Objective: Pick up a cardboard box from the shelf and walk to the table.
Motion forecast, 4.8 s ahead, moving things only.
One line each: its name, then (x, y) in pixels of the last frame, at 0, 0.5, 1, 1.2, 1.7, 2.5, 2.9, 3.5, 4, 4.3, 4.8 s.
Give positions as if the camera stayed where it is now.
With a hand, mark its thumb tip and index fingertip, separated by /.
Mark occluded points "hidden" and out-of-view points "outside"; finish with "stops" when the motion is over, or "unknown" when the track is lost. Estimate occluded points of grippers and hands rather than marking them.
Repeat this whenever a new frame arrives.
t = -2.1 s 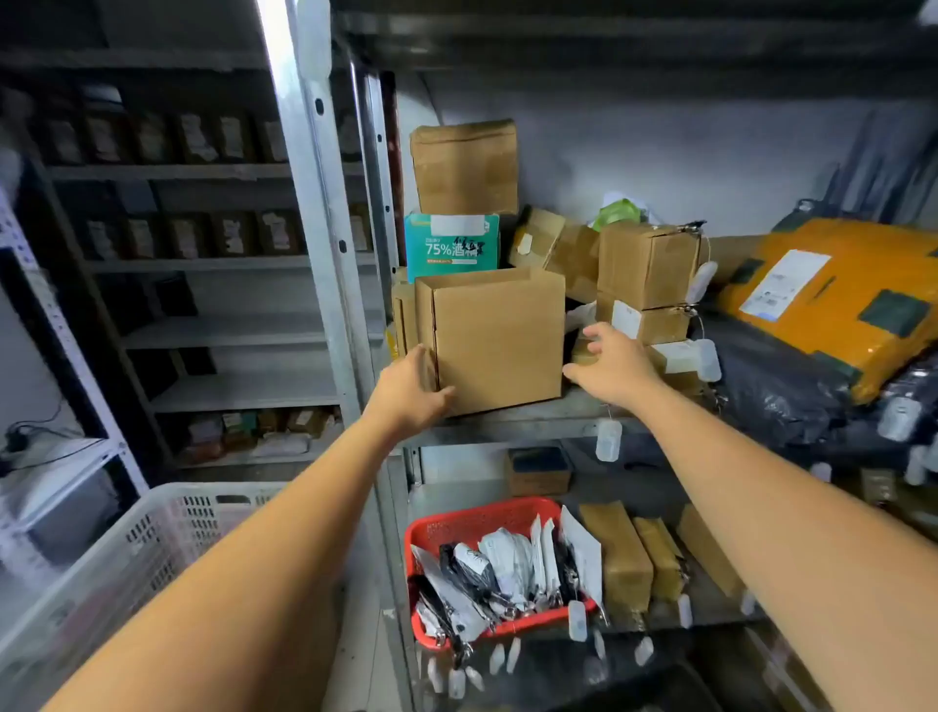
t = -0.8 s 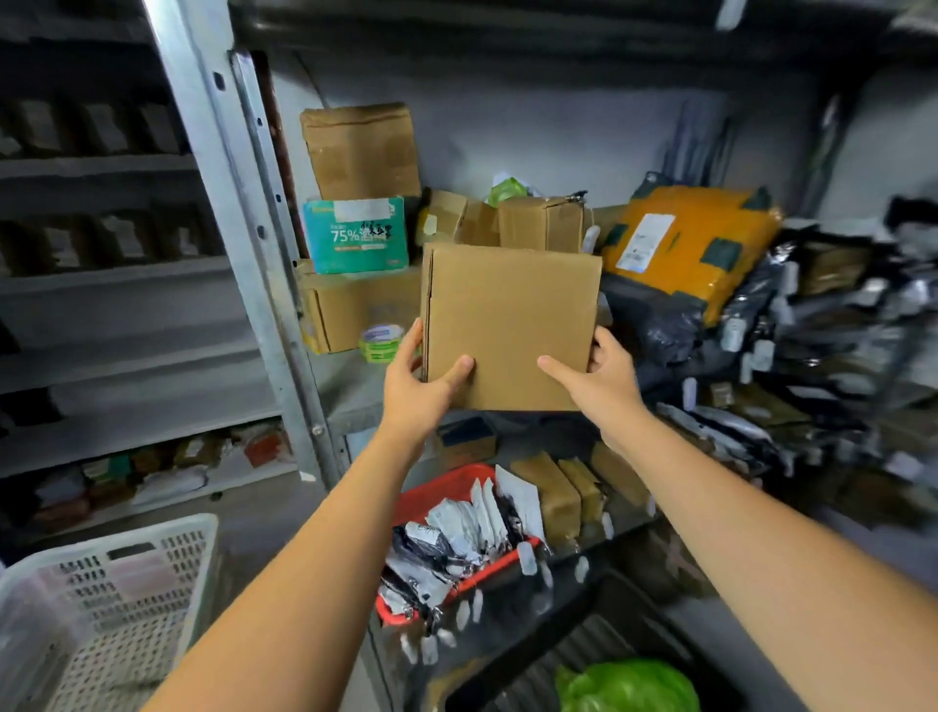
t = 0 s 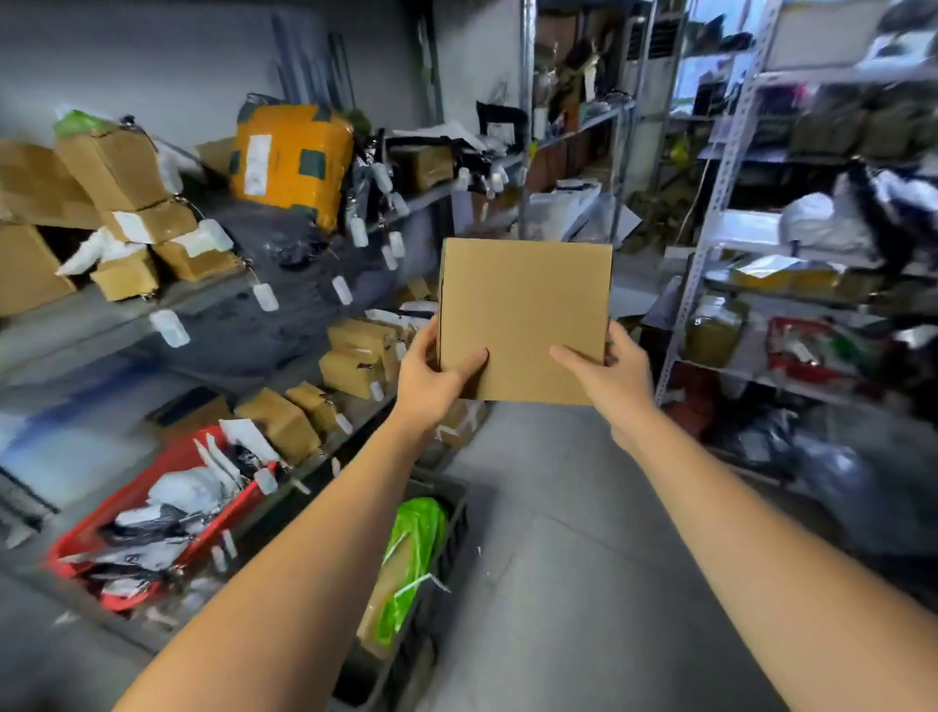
plain brown cardboard box: (523, 320) (631, 345) (624, 300) (643, 278) (653, 235) (612, 191) (618, 174) (622, 168) (651, 164) (663, 150) (692, 133)
left hand: (485, 353)/(452, 320) (593, 371)/(565, 340) (597, 317)/(574, 300) (616, 292)/(598, 280) (635, 246)/(617, 238) (595, 200)/(585, 193) (601, 182)/(592, 178) (606, 178)/(601, 175) (635, 171)/(632, 166) (648, 155)/(645, 153) (678, 135)/(674, 135)
right hand: (552, 347)/(575, 318) (660, 375)/(682, 347) (645, 314)/(670, 304) (665, 288)/(684, 285) (673, 244)/(687, 237) (625, 198)/(635, 192) (629, 178)/(638, 177) (631, 171)/(639, 168) (657, 169)/(667, 169) (670, 154)/(678, 153) (697, 137)/(707, 136)

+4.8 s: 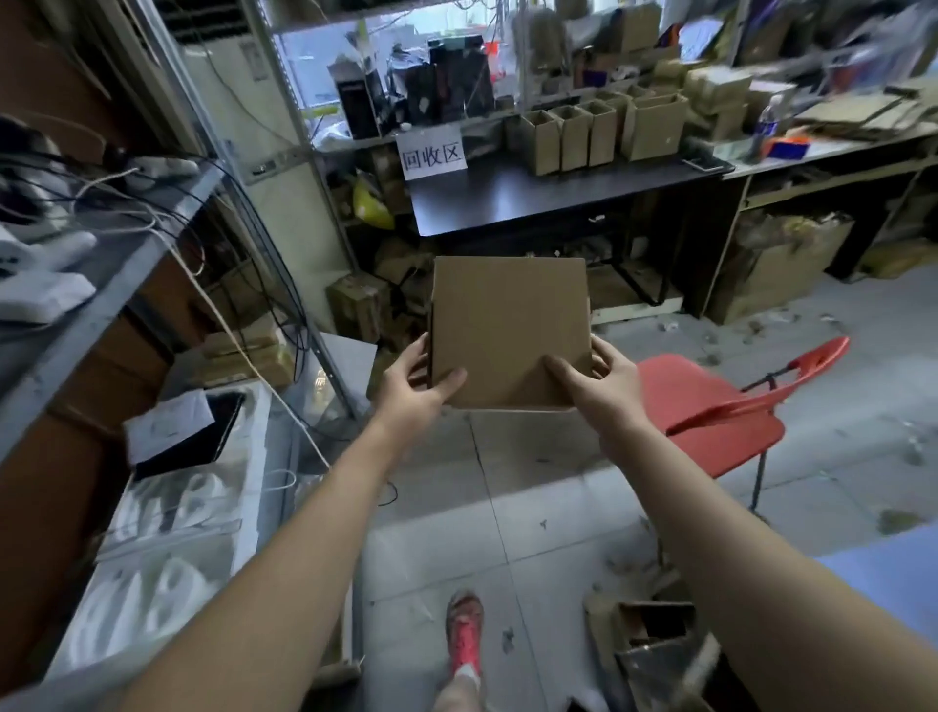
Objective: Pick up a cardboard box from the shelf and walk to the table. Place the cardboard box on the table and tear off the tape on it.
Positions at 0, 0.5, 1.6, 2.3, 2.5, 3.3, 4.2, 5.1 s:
plain brown cardboard box: (510, 333) (473, 210) (540, 133) (560, 131) (573, 136) (584, 155) (586, 144) (582, 135)
left hand: (471, 369)/(431, 336) (441, 232)/(426, 213) (520, 146)/(508, 139) (545, 147)/(534, 139) (558, 153)/(548, 145) (570, 174)/(563, 166) (568, 153)/(561, 160) (575, 140)/(564, 131)
right hand: (548, 356)/(570, 329) (493, 223)/(519, 217) (555, 141)/(565, 135) (575, 136)/(588, 129) (588, 143)/(598, 134) (605, 164)/(606, 159) (609, 141)/(610, 146) (606, 144)/(611, 138)

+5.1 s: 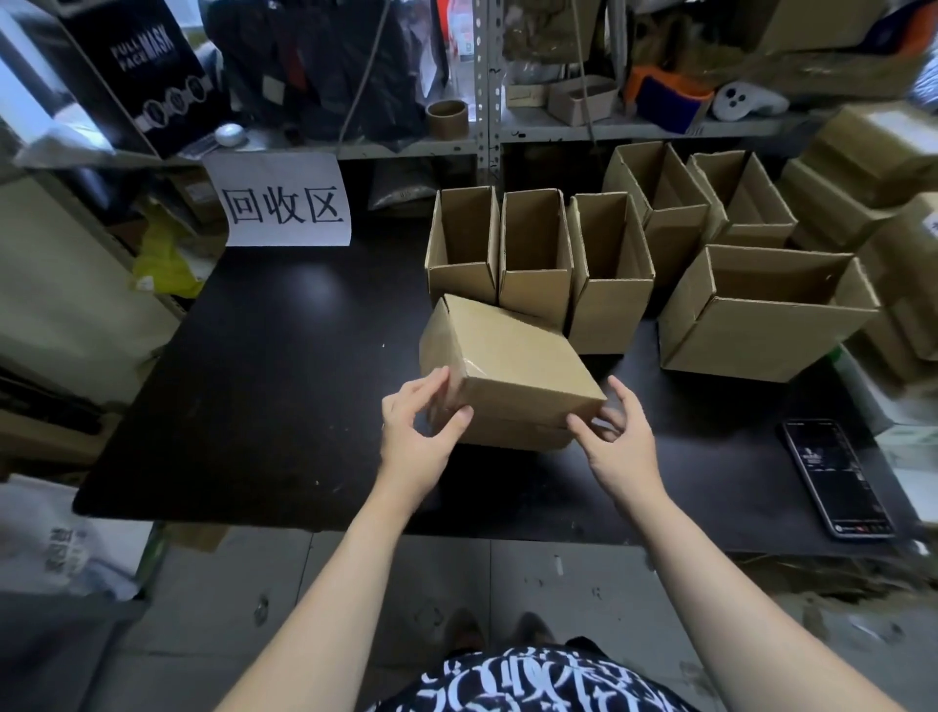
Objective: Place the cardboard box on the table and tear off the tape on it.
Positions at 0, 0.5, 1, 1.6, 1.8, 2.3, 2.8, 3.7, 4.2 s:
plain brown cardboard box: (507, 376) (506, 370) (509, 376) (512, 377) (514, 376) (523, 373) (527, 365) (516, 380) (516, 378)
left hand: (466, 411)/(448, 369) (495, 423)/(483, 379) (498, 422)/(479, 378) (483, 404)/(490, 401) (485, 403)/(491, 401) (487, 395)/(494, 359) (533, 408)/(524, 380) (535, 409)/(530, 352) (538, 406)/(531, 348)
right hand: (571, 416)/(602, 379) (543, 436)/(556, 389) (538, 428)/(552, 380) (549, 413)/(557, 369) (550, 410)/(547, 378) (587, 395)/(575, 368) (550, 413)/(554, 383) (569, 402)/(572, 404) (573, 397)/(569, 398)

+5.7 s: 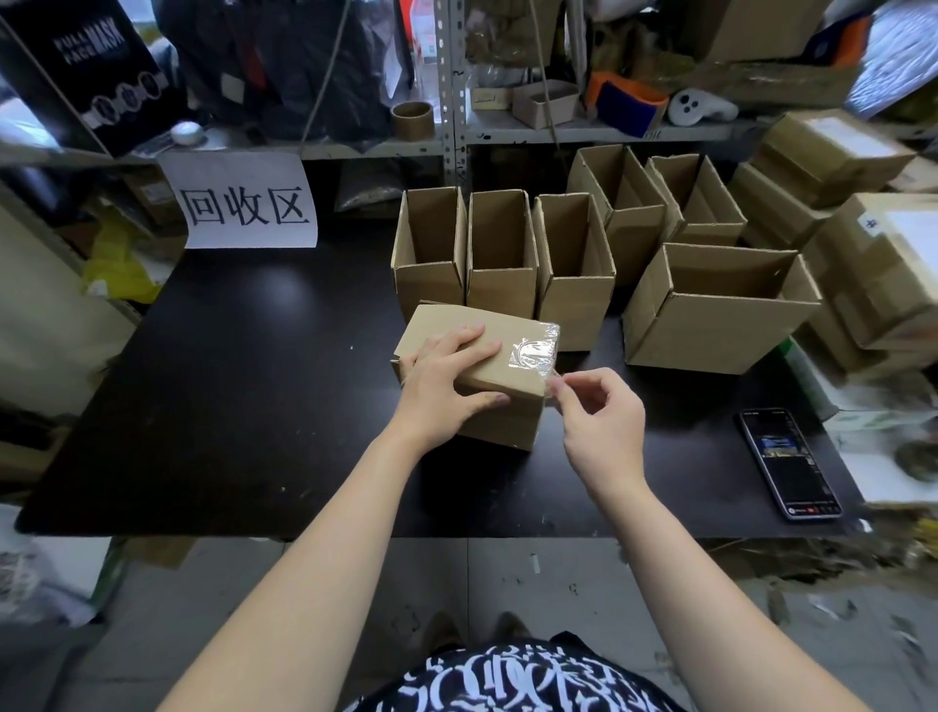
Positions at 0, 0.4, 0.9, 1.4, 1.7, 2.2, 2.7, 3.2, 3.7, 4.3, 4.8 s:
plain brown cardboard box: (481, 370) (476, 373) (462, 363) (469, 369) (473, 368) stops
crumpled strip of clear tape: (551, 374) (596, 357) (658, 357) (577, 485) (560, 490) (549, 496) stops
left hand: (502, 392)/(494, 337) (494, 394)/(489, 342) (475, 375)/(467, 325) (487, 390)/(484, 337) (494, 393)/(489, 340) (484, 388)/(486, 352) (502, 392)/(481, 355) (522, 400)/(503, 358) stops
right hand: (555, 381)/(557, 385) (620, 364)/(639, 345) (662, 353)/(681, 340) (573, 484)/(568, 466) (577, 485)/(581, 435) (560, 378)/(567, 347) (538, 373)/(535, 364) (546, 369)/(539, 372) (560, 355)/(552, 354) (542, 495)/(541, 497) (555, 363)/(553, 347)

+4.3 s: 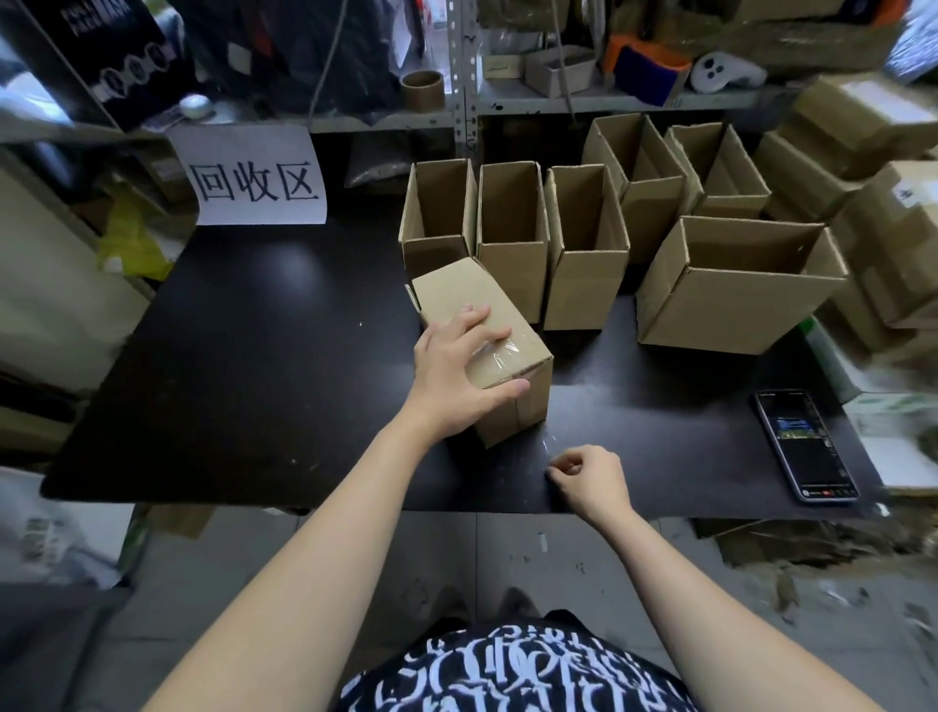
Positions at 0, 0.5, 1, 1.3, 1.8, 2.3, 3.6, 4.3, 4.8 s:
thin sliver of clear tape: hidden hidden hidden (551, 351) (558, 353) (546, 378) (562, 461) hidden hidden
left hand: (522, 380)/(506, 331) (526, 375)/(510, 327) (524, 377)/(507, 330) (523, 378)/(507, 328) (525, 372)/(507, 325) (526, 369)/(506, 326) (497, 366)/(489, 332) (494, 346)/(505, 332) (495, 349)/(498, 331)
right hand: (549, 472)/(548, 474) (564, 337)/(562, 321) (539, 333)/(533, 336) (551, 335)/(546, 334) (579, 349)/(571, 346) (572, 382)/(562, 384) (553, 478)/(553, 464) (511, 388)/(543, 341) (509, 387)/(543, 343)

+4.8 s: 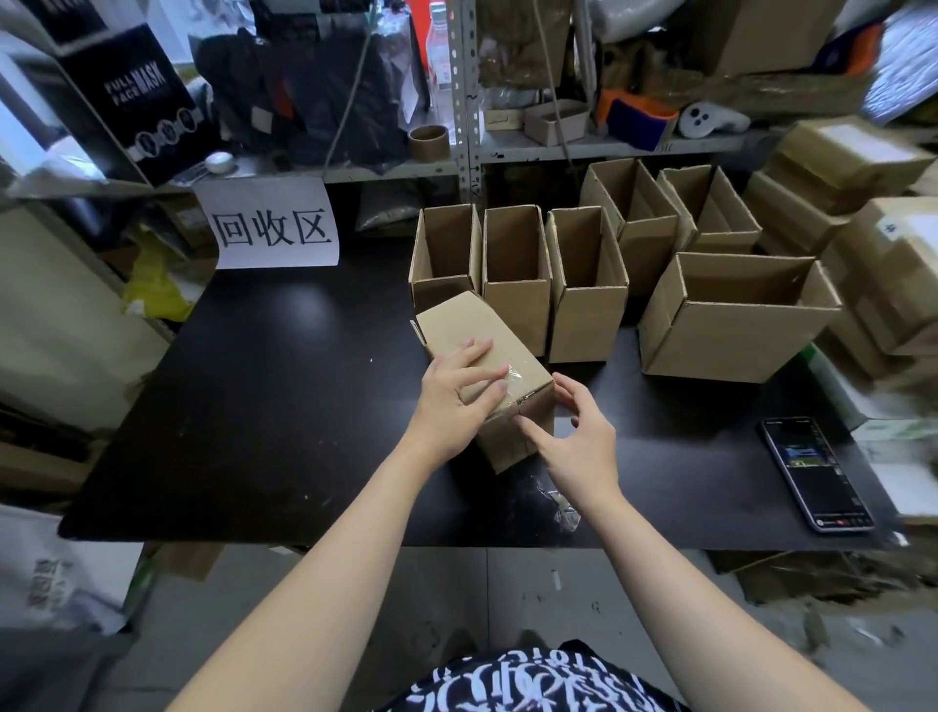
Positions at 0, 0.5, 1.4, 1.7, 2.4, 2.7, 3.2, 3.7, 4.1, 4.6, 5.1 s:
plain brown cardboard box: (487, 376) (471, 361) (472, 380) (452, 386) (455, 385) (453, 379) (451, 372) (445, 365) (441, 392) (435, 408) (432, 414)
left hand: (503, 384)/(506, 366) (504, 385)/(484, 347) (467, 385)/(466, 381) (440, 396)/(438, 393) (442, 396)/(445, 391) (449, 391)/(456, 364) (473, 378)/(487, 378) (475, 381)/(483, 384) (469, 391)/(466, 361) (479, 407)/(463, 382) (479, 393)/(478, 396)
right hand: (517, 420)/(549, 377) (460, 432)/(541, 358) (483, 443)/(522, 378) (474, 447)/(497, 385) (472, 446)/(496, 386) (490, 424)/(507, 384) (446, 437)/(510, 361) (432, 438)/(509, 357) (485, 463)/(504, 362) (510, 391)/(503, 388) (507, 399)/(499, 403)

